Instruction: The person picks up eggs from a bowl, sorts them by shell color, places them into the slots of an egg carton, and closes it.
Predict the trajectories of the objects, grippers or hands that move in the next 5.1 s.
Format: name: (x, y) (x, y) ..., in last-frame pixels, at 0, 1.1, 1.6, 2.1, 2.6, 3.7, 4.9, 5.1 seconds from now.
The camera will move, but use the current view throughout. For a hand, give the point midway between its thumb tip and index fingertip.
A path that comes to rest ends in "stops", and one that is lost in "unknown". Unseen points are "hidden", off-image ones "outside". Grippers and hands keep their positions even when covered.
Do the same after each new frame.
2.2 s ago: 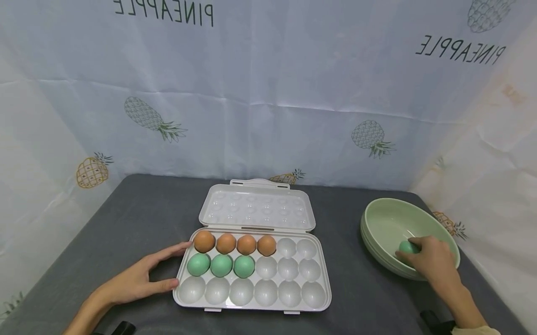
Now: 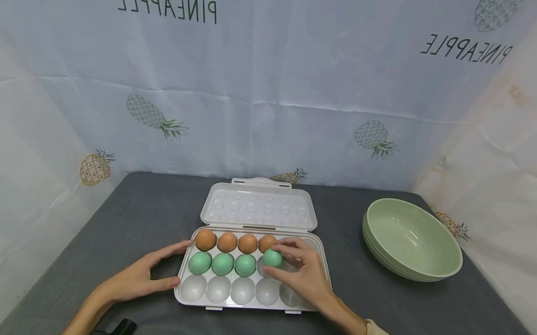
white plastic egg carton lid: (259, 207) (259, 207) (259, 207) (259, 207) (259, 207) (261, 193) (260, 218) (260, 223)
left hand: (183, 263) (183, 263) (183, 264) (182, 259) (191, 221) (195, 219) (180, 220) (182, 221)
right hand: (266, 264) (267, 263) (319, 230) (318, 233) (318, 232) (318, 230) (322, 229) (323, 233)

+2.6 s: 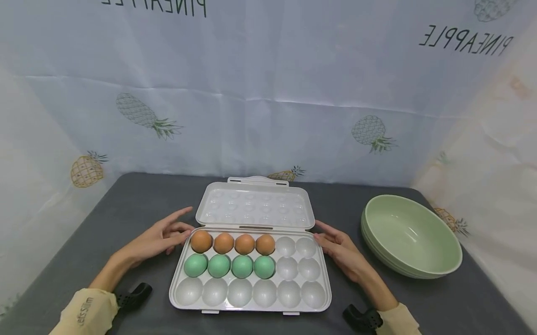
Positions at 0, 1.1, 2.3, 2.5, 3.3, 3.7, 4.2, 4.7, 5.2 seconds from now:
white plastic egg carton lid: (255, 206) (257, 193) (257, 217) (256, 223) (256, 247) (257, 252) stops
left hand: (186, 222) (190, 221) (175, 222) (177, 223) (187, 235) (191, 264) (207, 286) (213, 286) (214, 288)
right hand: (316, 231) (316, 229) (320, 227) (321, 231) (322, 230) (315, 264) (302, 290) (295, 289) (296, 290)

